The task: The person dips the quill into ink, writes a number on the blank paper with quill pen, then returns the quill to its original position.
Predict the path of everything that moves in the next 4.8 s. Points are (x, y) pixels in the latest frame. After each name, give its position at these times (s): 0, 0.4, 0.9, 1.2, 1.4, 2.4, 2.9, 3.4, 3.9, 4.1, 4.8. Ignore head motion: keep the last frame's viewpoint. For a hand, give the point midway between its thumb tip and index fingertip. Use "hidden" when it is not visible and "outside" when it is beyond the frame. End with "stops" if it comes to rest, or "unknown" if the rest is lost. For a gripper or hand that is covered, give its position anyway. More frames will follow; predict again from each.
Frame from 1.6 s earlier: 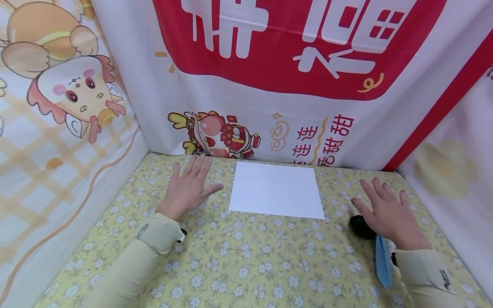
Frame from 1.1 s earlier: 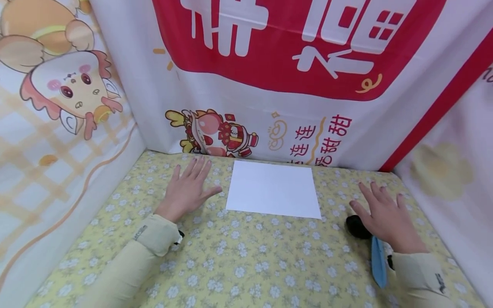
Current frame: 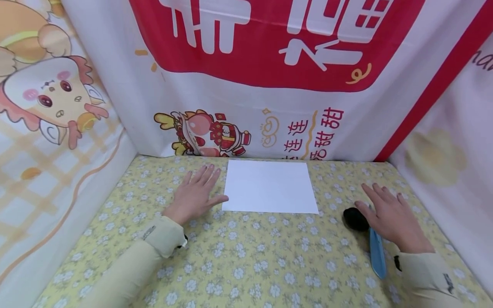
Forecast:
right hand: (354, 193) (356, 198) (364, 203) (369, 209) (374, 213) (375, 235) (374, 238) (372, 242) (373, 240) (373, 240) (370, 238)

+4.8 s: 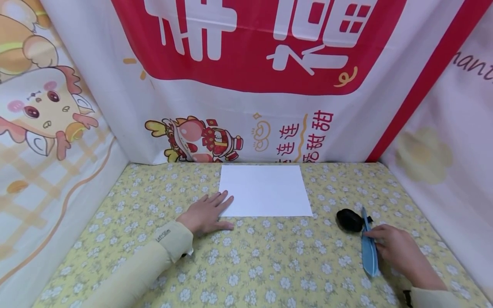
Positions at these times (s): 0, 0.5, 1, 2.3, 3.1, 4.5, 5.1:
blue feather quill pen: (368, 244) (373, 234) (378, 224) (414, 204) (418, 205) (406, 211) (397, 217)
right hand: (363, 239) (369, 232) (374, 221) (397, 200) (401, 202) (393, 206) (383, 214)

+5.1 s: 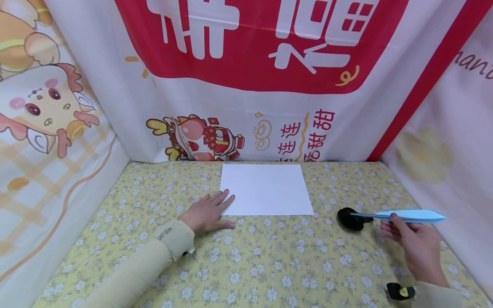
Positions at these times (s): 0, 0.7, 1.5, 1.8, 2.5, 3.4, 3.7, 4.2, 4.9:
blue feather quill pen: (398, 216) (394, 217) (404, 206) (400, 201) (390, 191) (372, 177) (365, 172) (354, 169) (344, 164)
right hand: (385, 213) (378, 215) (390, 204) (386, 198) (376, 188) (359, 177) (352, 172) (342, 169) (332, 164)

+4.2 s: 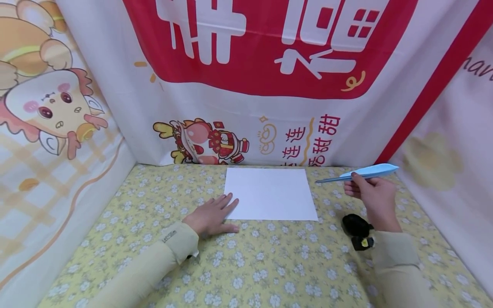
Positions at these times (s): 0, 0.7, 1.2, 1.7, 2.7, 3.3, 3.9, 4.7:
blue feather quill pen: (359, 175) (349, 169) (338, 166) (326, 165) (310, 164) (304, 166) (297, 168) (297, 169)
right hand: (347, 174) (337, 169) (327, 166) (317, 164) (301, 164) (296, 166) (289, 168) (288, 170)

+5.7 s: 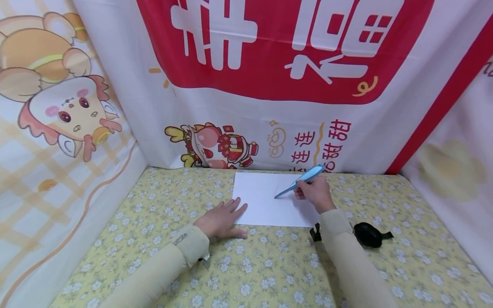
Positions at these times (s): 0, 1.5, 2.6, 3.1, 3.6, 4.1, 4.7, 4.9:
blue feather quill pen: (300, 181) (315, 185) (297, 179) (295, 178) (312, 165) (326, 163) (340, 164) (344, 167)
right hand: (293, 182) (307, 189) (289, 184) (288, 181) (302, 170) (314, 167) (327, 167) (331, 168)

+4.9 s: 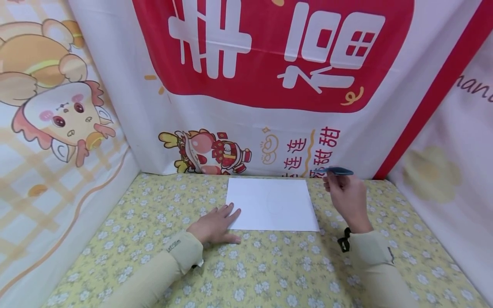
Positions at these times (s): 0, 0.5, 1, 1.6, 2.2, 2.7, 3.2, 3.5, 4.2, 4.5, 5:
blue feather quill pen: (334, 171) (340, 174) (343, 177) (349, 179) (356, 182) (366, 189) (376, 198) (384, 208) (385, 225) (389, 228) (387, 239)
right hand: (322, 172) (329, 172) (343, 172) (349, 171) (353, 176) (363, 186) (374, 197) (384, 205) (380, 223) (383, 226) (382, 235)

